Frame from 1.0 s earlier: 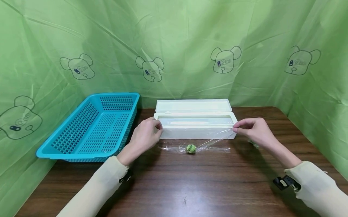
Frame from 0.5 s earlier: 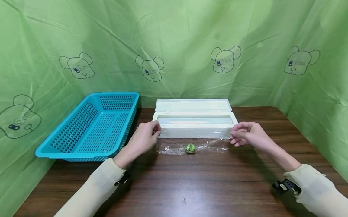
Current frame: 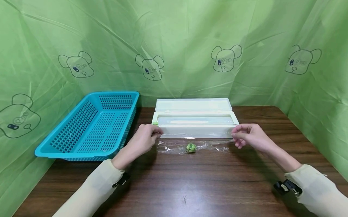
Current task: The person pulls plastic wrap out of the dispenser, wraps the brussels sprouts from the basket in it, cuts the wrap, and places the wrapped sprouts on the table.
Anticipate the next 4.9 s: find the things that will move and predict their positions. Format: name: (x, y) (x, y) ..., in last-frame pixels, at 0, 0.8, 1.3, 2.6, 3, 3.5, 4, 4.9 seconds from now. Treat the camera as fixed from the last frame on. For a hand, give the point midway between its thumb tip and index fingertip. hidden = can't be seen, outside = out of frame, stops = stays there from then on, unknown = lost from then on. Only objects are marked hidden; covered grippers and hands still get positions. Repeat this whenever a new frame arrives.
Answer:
green brussels sprout: (191, 148) (191, 148) (191, 148) (191, 149) (191, 149) (190, 156) (189, 158) (190, 159)
clear plastic wrap sheet: (195, 140) (196, 146) (196, 148) (193, 149) (192, 150) (191, 156) (193, 161) (199, 172)
left hand: (160, 135) (160, 145) (162, 149) (186, 153) (184, 153) (183, 156) (182, 153) (189, 158)
right hand: (233, 136) (232, 141) (230, 146) (195, 152) (197, 154) (196, 163) (196, 168) (202, 171)

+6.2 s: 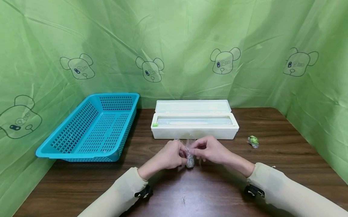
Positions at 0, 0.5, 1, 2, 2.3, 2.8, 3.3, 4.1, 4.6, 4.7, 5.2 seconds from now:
clear plastic wrap sheet: (190, 154) (190, 155) (187, 153) (189, 154) (189, 154) (190, 155) (191, 152) (194, 156) (194, 162) stops
right hand: (189, 154) (187, 154) (188, 156) (190, 150) (191, 152) (190, 152) (190, 144) (194, 158) (196, 170) (197, 171) (194, 172)

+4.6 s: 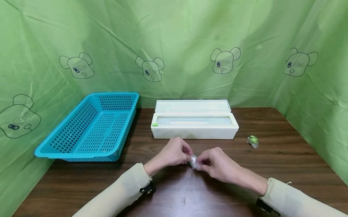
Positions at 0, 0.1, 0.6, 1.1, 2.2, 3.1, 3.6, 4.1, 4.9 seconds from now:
right hand: (197, 170) (197, 171) (194, 172) (194, 161) (193, 159) (190, 161) (192, 163) (193, 163) (194, 159)

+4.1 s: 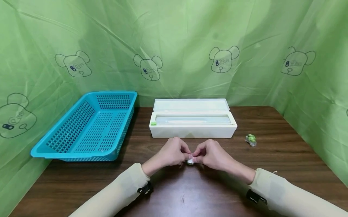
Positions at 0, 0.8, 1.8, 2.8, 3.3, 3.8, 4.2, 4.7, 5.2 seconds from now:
left hand: (191, 160) (188, 160) (186, 171) (182, 164) (179, 161) stops
right hand: (191, 162) (193, 158) (187, 167) (186, 167) (188, 164) (190, 161) (190, 161) (206, 154) (246, 142)

